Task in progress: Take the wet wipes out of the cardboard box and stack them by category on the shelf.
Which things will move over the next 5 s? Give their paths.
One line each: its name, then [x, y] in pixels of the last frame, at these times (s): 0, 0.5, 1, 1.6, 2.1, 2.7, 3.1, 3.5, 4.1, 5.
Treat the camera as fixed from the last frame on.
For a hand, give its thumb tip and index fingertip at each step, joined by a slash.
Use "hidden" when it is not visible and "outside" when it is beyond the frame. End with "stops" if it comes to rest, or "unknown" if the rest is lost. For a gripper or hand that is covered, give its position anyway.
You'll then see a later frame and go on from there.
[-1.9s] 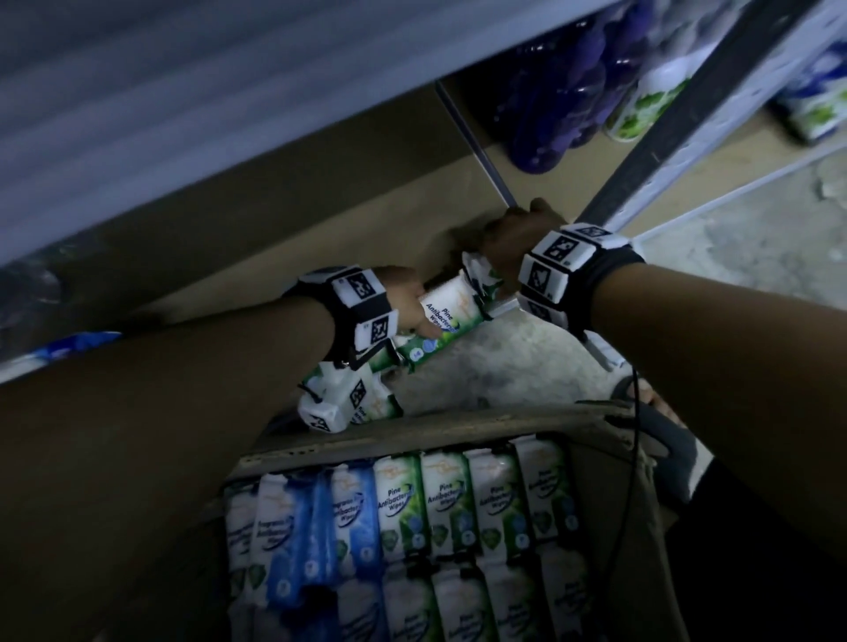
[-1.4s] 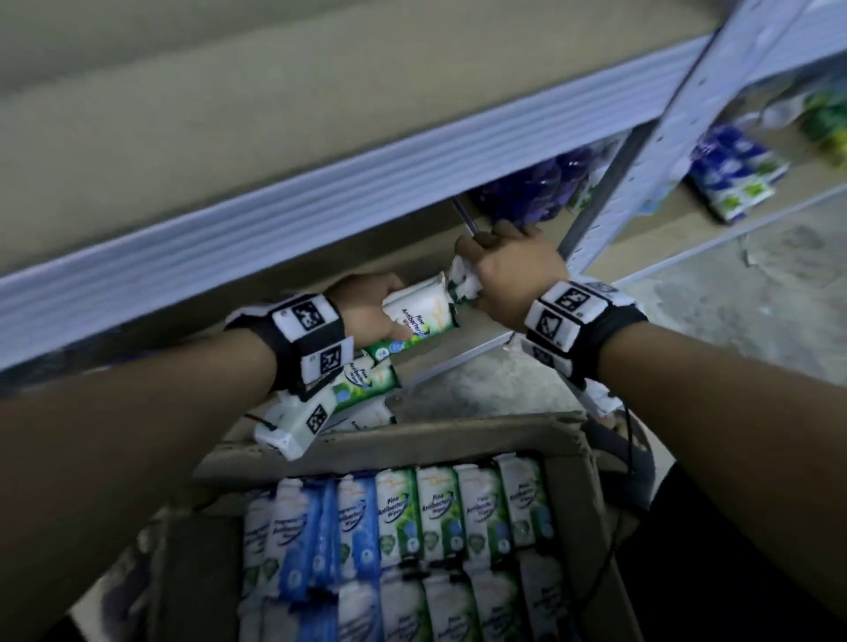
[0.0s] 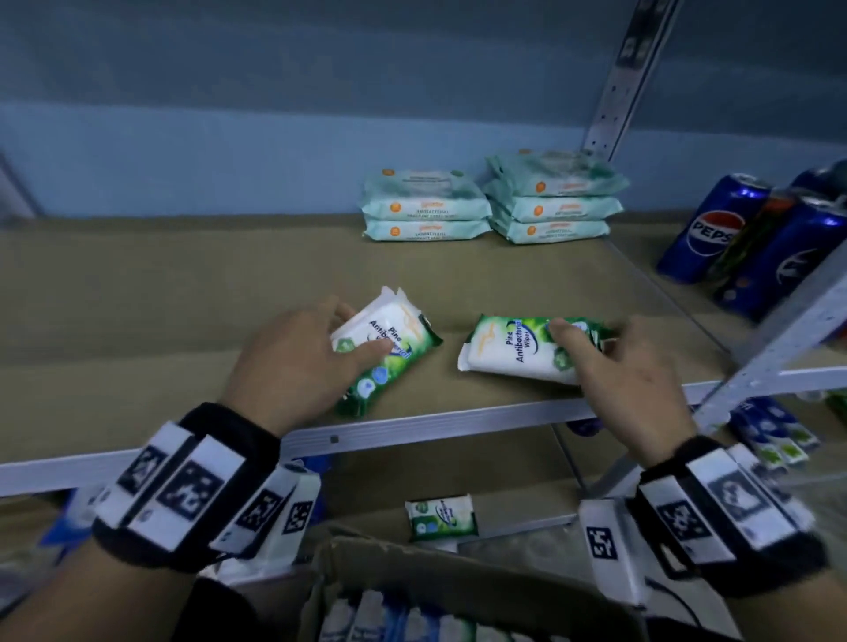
green and white wipes bundle: [386, 348] [369, 348] [397, 354] [419, 357] [424, 357] [423, 357] [422, 355] [454, 353] [565, 325] [568, 257]
green and white wipes bundle: [532, 349] [527, 357] [504, 361] [486, 358] [489, 359] [487, 356] [489, 359] [518, 358] [615, 321] [590, 244]
left hand: [391, 342]/[362, 330] [343, 323]/[335, 330] [385, 335]/[372, 346] [421, 348]/[396, 325] [421, 348]/[411, 323] [426, 350]/[420, 327] [425, 411]/[431, 358] [459, 414]/[455, 364] [578, 363]/[564, 323] [571, 276]/[560, 255]
right hand: [556, 316]/[585, 337] [540, 357]/[546, 337] [518, 356]/[532, 350] [489, 368]/[524, 374] [488, 364]/[505, 341] [477, 380]/[489, 356] [481, 413]/[484, 366] [502, 407]/[504, 355] [643, 334]/[625, 321] [617, 250]/[608, 243]

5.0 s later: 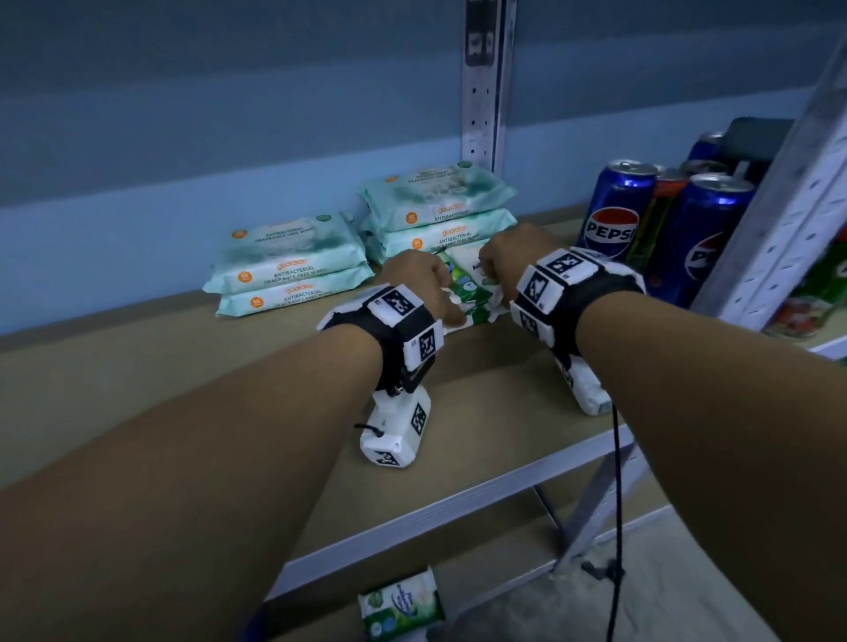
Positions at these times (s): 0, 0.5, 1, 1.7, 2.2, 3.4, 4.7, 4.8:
green and white wipes bundle: [458, 291] [457, 282] [441, 288] stops
green and white wipes bundle: [478, 271] [484, 269] [496, 273] stops
green and white wipes pack: hidden hidden hidden hidden outside outside outside [384, 625]
left hand: [463, 314]/[448, 290] [466, 312]/[448, 276] [437, 396]/[420, 348] outside outside outside stops
right hand: [507, 273]/[499, 265] [506, 287]/[499, 272] [522, 407]/[499, 357] outside outside outside [443, 623]/[440, 621] [437, 615]/[437, 609]

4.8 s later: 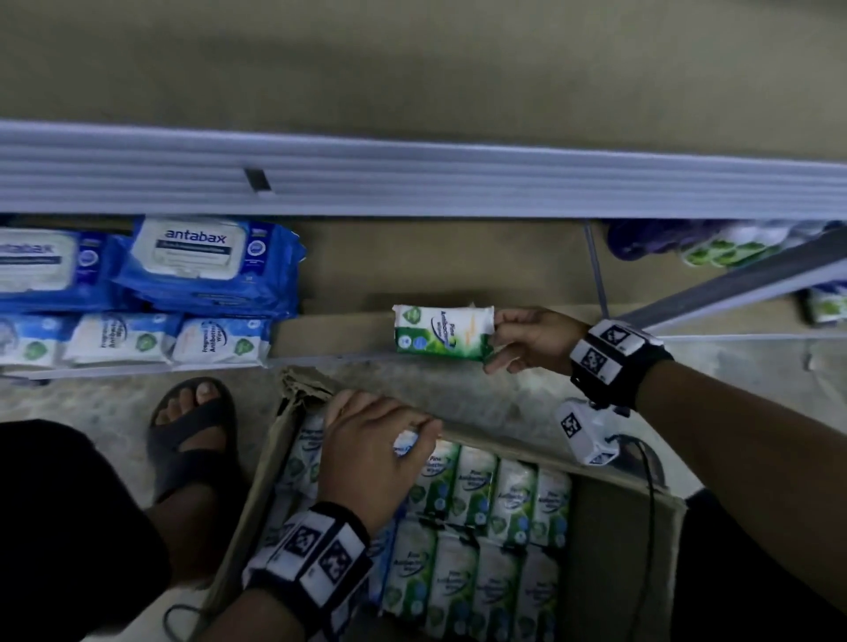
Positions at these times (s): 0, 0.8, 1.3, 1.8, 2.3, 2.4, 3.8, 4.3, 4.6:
green and white wipes pack: [440, 325] [441, 333] [441, 327] [524, 316] [727, 324] [795, 250] outside outside outside
green and white wipes pack: [443, 331] [441, 326] [441, 322] [526, 314] [794, 331] outside outside outside outside
open cardboard box: [443, 529] [445, 524] [448, 524] [469, 582] hidden hidden hidden hidden hidden
left hand: [436, 422]/[428, 440] [440, 415]/[429, 432] [441, 412]/[429, 430] [446, 404]/[444, 385] [590, 251]/[589, 180] [557, 120]/[527, 75] [526, 43]/outside [533, 44]/outside [527, 46]/outside
right hand: [491, 341]/[498, 335] [461, 324]/[474, 334] [446, 321]/[463, 320] [540, 301]/[544, 304] outside/[796, 258] outside [714, 5]/outside [766, 82]/outside outside

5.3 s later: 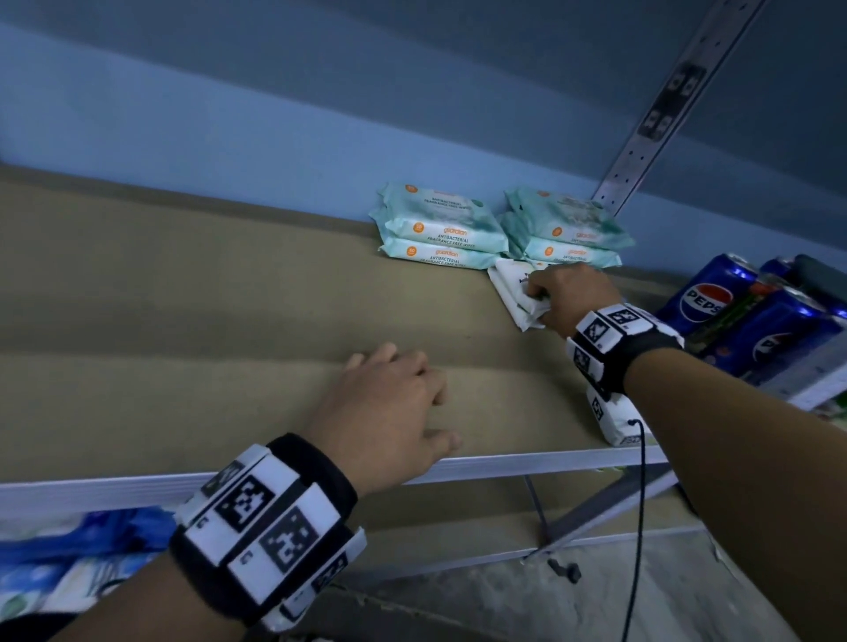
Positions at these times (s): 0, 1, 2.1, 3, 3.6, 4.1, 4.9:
open cardboard box: [397, 625] [397, 625] outside outside outside outside outside
left hand: [472, 431]/[449, 393] [492, 547]/[485, 516] outside/[260, 640] outside outside outside outside/[387, 637]
right hand: [547, 313]/[530, 299] [633, 581]/[618, 516] outside outside outside outside outside/[420, 634]

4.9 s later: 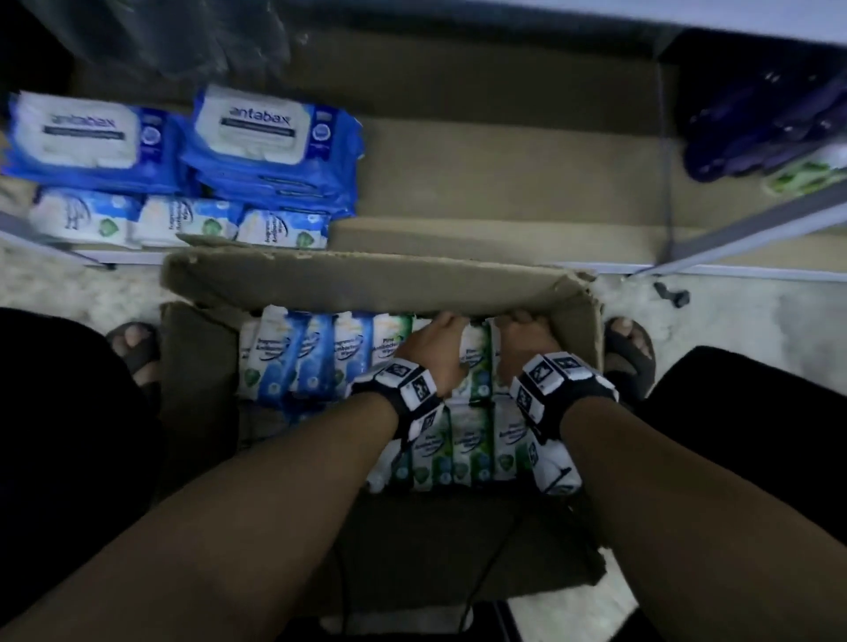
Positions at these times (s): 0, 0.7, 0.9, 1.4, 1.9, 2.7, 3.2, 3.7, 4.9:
green and white wipes bundle: [472, 357] [474, 355] [477, 357] [475, 374] [502, 342] hidden hidden hidden hidden
green and white wipes bundle: [503, 351] [501, 353] [503, 357] [511, 379] [584, 373] hidden outside hidden hidden
left hand: [471, 363]/[468, 311] [472, 366]/[469, 315] [477, 368]/[473, 314] [480, 380]/[477, 328] [508, 333]/[511, 293] unknown
right hand: [504, 356]/[501, 316] [501, 366]/[502, 328] [502, 365]/[503, 324] [518, 350]/[516, 317] [566, 363]/[594, 308] unknown

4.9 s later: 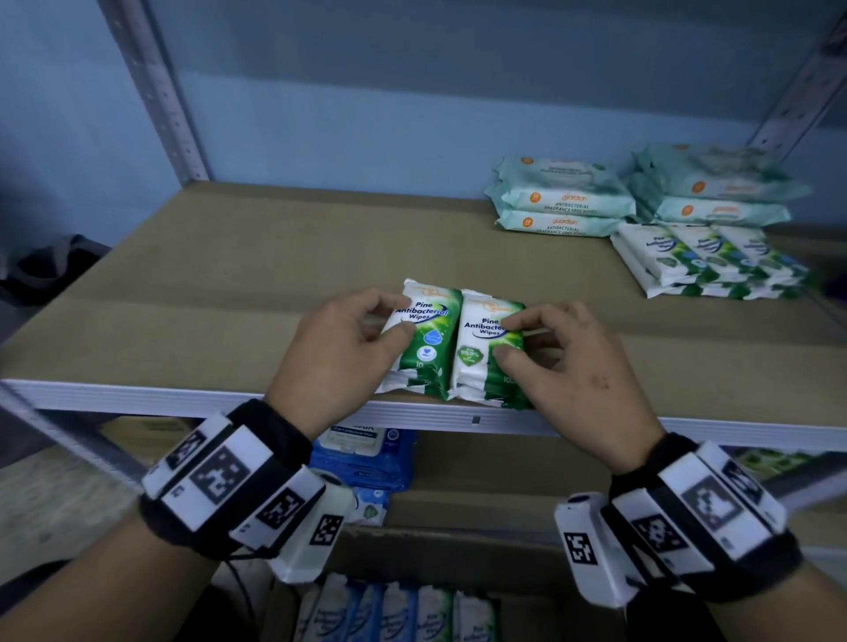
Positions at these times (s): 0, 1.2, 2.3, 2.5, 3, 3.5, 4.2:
green and white wipes bundle: [422, 339] [511, 349] [601, 286] [599, 275] [591, 253] [573, 252] [573, 252]
green and white wipes bundle: [488, 348] [582, 356] [635, 287] [631, 272] [616, 252] [624, 255] [624, 255]
left hand: [413, 322]/[415, 306] [519, 413]/[508, 368] [599, 315]/[588, 283] [596, 301]/[585, 271] [581, 281]/[578, 253] [564, 304]/[565, 261] [479, 508]/[491, 498]
right hand: [499, 347]/[501, 329] [550, 409]/[570, 360] [648, 291]/[649, 282] [642, 277]/[641, 266] [632, 265]/[626, 246] [665, 340]/[662, 307] [565, 537]/[552, 511]

